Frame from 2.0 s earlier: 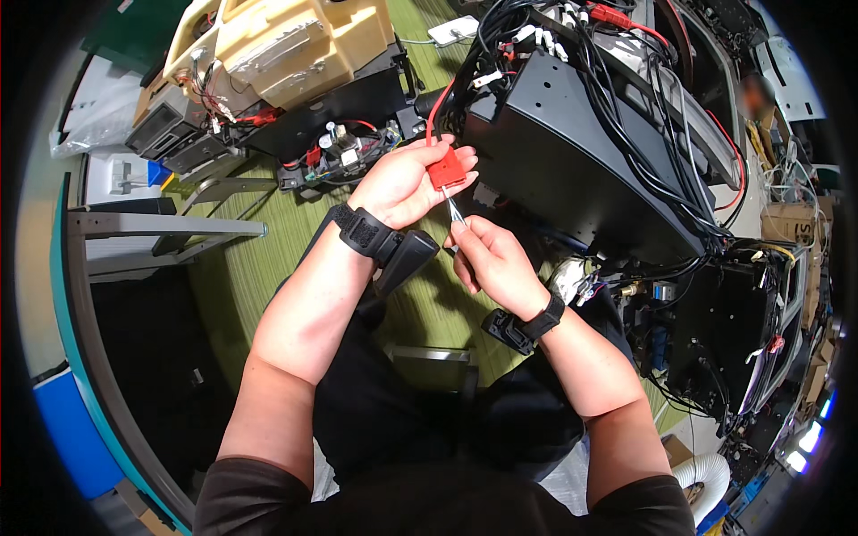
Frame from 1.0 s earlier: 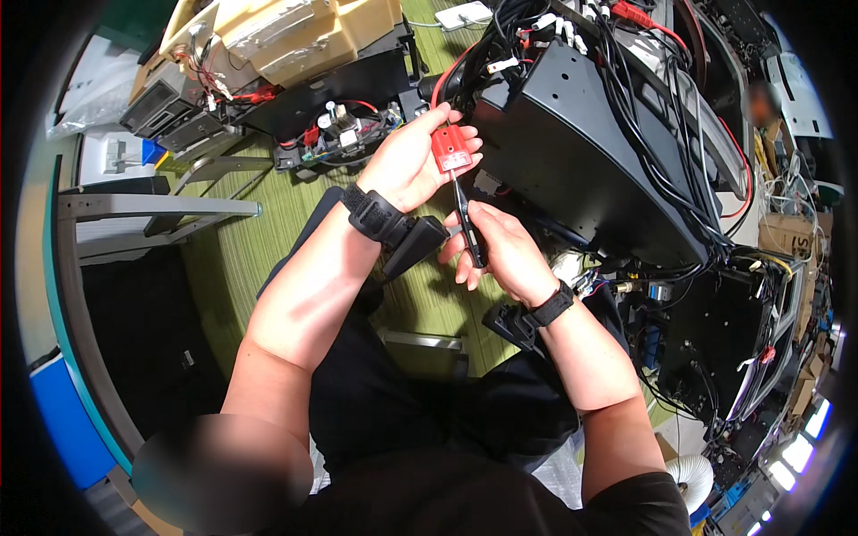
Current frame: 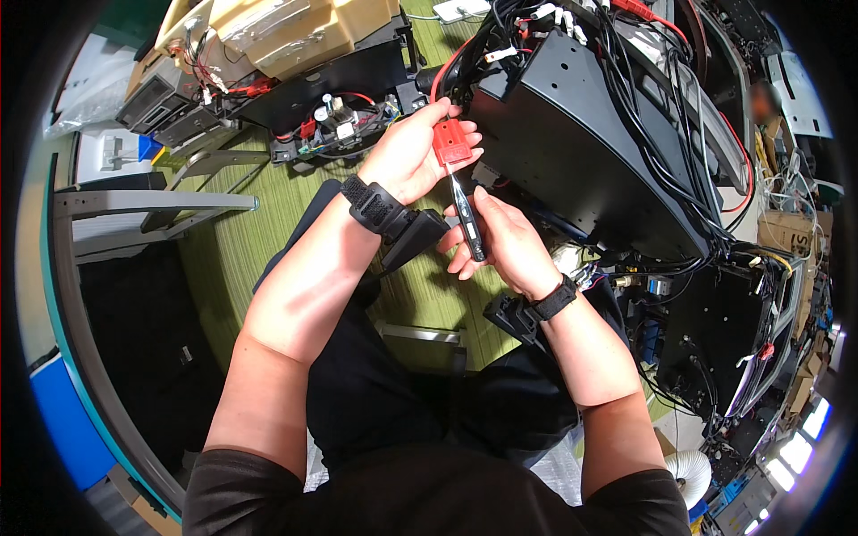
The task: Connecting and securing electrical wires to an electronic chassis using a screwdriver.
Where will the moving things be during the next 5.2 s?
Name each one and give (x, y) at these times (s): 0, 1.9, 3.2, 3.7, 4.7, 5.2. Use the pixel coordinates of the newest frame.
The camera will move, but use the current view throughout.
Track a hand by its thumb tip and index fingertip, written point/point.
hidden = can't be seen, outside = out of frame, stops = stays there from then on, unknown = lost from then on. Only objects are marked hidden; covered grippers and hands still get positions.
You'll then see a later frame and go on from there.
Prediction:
black-handled screwdriver: (465, 217) (478, 209) (479, 209) hidden hidden (480, 208)
right hand: (482, 190)/(453, 215) (493, 192)/(469, 206) (494, 188)/(468, 207) unknown

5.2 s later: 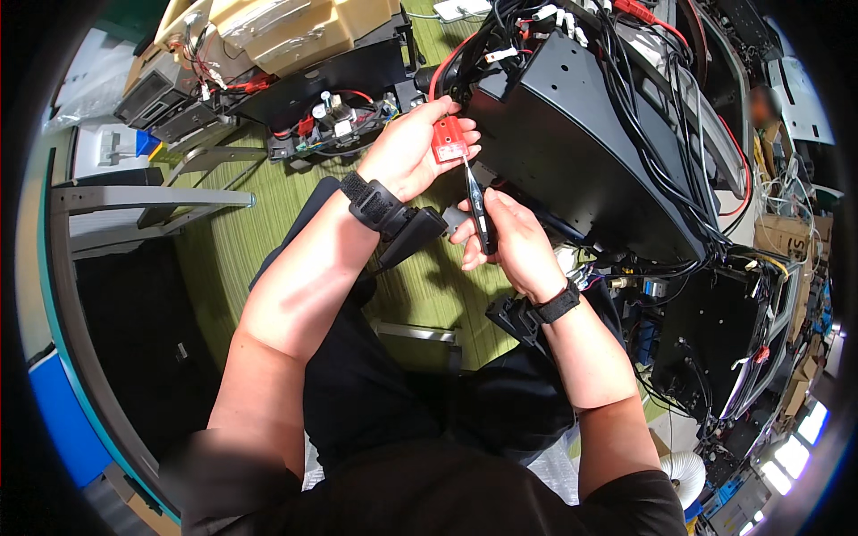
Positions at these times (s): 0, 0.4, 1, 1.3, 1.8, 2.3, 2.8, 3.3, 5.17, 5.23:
left hand: (443, 101)/(456, 110) (444, 100)/(457, 110) (422, 93)/(445, 98) (435, 98)/(456, 105) stops

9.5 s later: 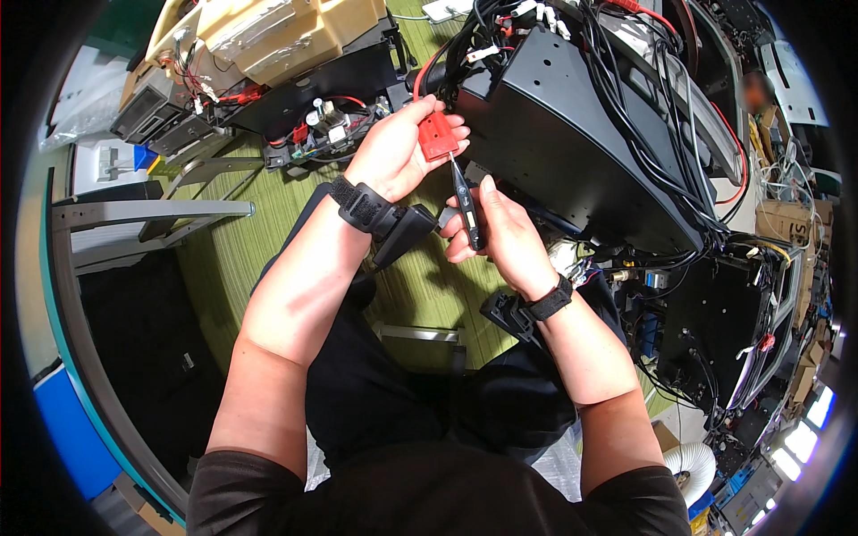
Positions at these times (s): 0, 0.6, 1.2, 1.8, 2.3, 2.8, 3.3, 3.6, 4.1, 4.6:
red power connector with cable: (437, 137) (437, 137) (437, 133) (441, 138) (440, 137) (440, 137) (401, 111) (357, 34) outside hidden
black-handled screwdriver: (466, 205) (466, 205) (461, 210) (457, 212) (459, 211) (457, 211) (453, 204) (464, 198) (474, 208) (535, 207)
left hand: (426, 100)/(445, 107) (427, 100)/(444, 107) (426, 97)/(444, 105) (430, 99)/(446, 108) (429, 99)/(445, 108) (429, 99)/(446, 108) (390, 85)/(403, 83) (347, 9)/(364, 11) outside (441, 145)/(448, 155)
right hand: (492, 177)/(456, 205) (489, 178)/(455, 204) (484, 184)/(451, 211) (480, 184)/(449, 214) (483, 182)/(450, 212) (482, 182)/(449, 212) (474, 183)/(444, 211) (485, 181)/(451, 207) (504, 192)/(464, 215) (561, 191)/(521, 212)

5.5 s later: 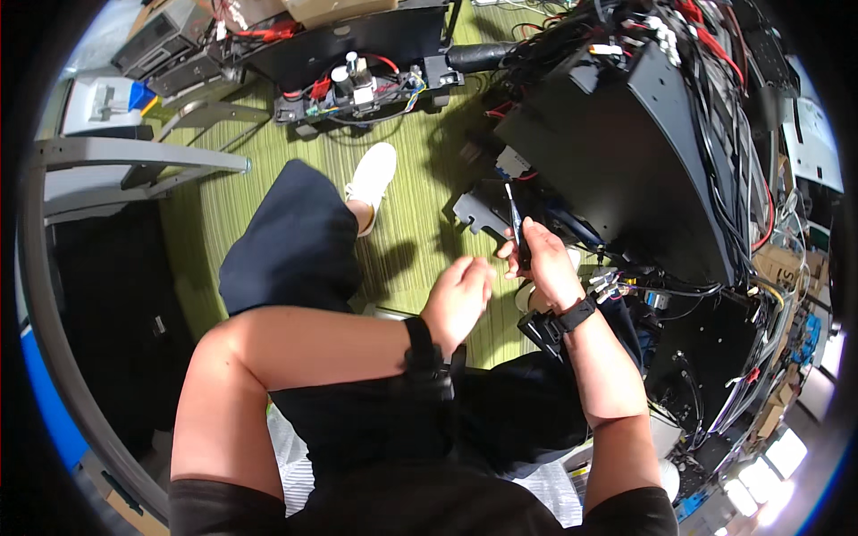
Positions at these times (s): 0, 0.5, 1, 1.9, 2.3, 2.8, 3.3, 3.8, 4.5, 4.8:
left hand: (484, 262)/(493, 277) (544, 274)/(547, 295) (554, 282)/(549, 300) (573, 238)/(567, 264) (576, 235)/(570, 257) (578, 236)/(571, 257) (575, 220)/(570, 247) (575, 212)/(570, 237) (534, 193)/(543, 219) (519, 177)/(528, 194)
right hand: (529, 219)/(509, 235) (510, 217)/(497, 229) (509, 232)/(499, 243) (531, 186)/(530, 193) (531, 180)/(528, 181) (545, 175)/(538, 183) (519, 180)/(510, 186) (538, 172)/(509, 175) (513, 200)/(498, 211) (505, 234)/(497, 246)

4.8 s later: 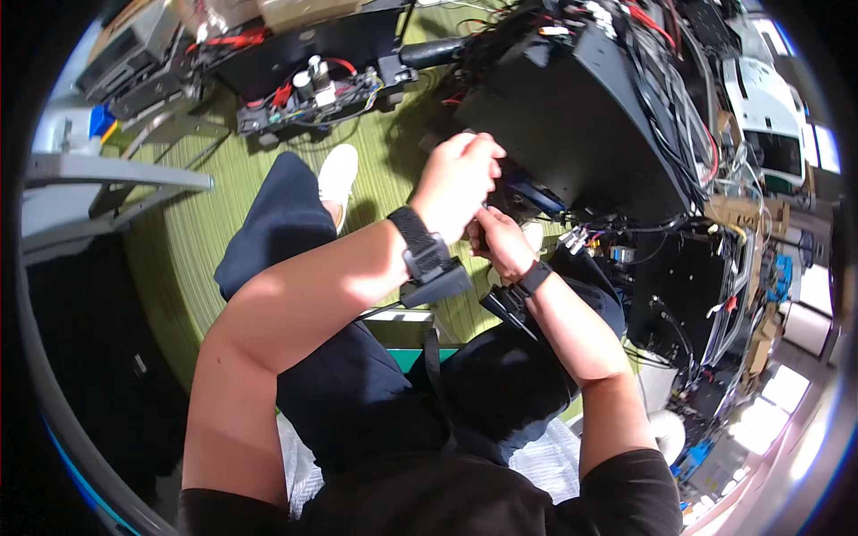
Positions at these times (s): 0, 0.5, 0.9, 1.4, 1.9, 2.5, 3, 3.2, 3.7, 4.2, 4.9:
black-handled screwdriver: hidden (485, 247) (504, 244) (529, 240) (556, 236) (609, 250) (586, 244) (586, 243) (585, 241) (585, 238) (596, 236)
black wire bundle with small white connectors: (575, 240) (575, 240) (575, 240) (575, 233) (585, 205) (583, 192) (589, 181) stops
left hand: (491, 141)/(500, 156) (568, 206)/(564, 195) (577, 236)/(569, 212) (578, 226)/(579, 224) (594, 183)/(589, 199) (599, 177)/(598, 179) (605, 162)/(599, 166) (606, 164)/(599, 166) (612, 175)/(604, 172) (608, 176)/(601, 177) (607, 172)/(600, 184)
right hand: (477, 204)/(471, 217) (492, 260)/(492, 256) (509, 273)/(505, 267) (518, 269)/(514, 265) (564, 249)/(561, 248) (611, 246)/(595, 256) (590, 234)/(572, 251) (591, 230)/(572, 250) (594, 224)/(572, 239) (590, 228)/(575, 237) (602, 225)/(586, 227)

